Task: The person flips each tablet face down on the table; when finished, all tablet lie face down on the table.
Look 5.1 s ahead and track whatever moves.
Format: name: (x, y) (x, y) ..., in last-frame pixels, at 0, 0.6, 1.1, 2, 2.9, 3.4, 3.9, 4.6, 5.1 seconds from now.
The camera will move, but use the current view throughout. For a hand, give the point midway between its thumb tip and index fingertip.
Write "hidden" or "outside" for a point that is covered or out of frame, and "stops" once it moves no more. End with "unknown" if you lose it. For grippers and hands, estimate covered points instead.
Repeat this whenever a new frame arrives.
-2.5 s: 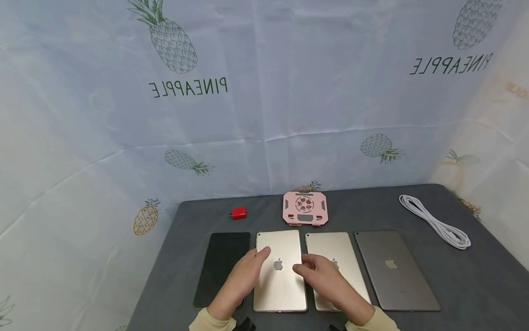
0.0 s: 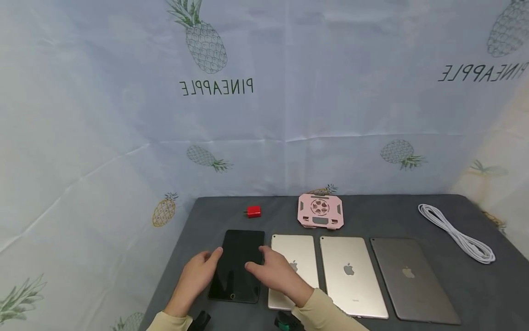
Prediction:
small dark gray tablet with black screen: (239, 265) (239, 264) (238, 263) (239, 258) (245, 254) (249, 253) (252, 251) (254, 253) (256, 253)
left hand: (214, 254) (221, 261) (217, 254) (220, 246) (234, 236) (238, 234) (241, 233) (246, 235) (252, 239)
right hand: (251, 258) (250, 258) (250, 257) (249, 254) (251, 248) (252, 245) (251, 245) stops

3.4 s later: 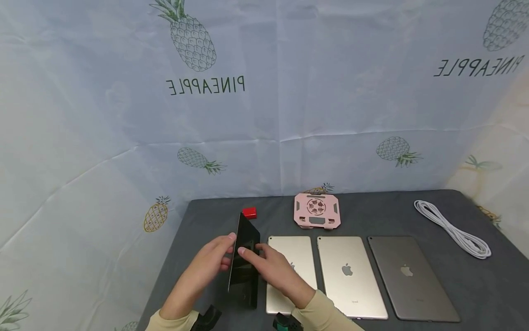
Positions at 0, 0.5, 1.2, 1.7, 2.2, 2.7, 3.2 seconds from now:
small dark gray tablet with black screen: (245, 258) (248, 256) (250, 258) (252, 257) (261, 259) (254, 259) (240, 267)
left hand: (233, 239) (236, 238) (241, 239) (247, 243) (253, 249) (238, 251) (219, 255)
right hand: (248, 249) (247, 249) (249, 245) (249, 245) (262, 245) (268, 246) (258, 264)

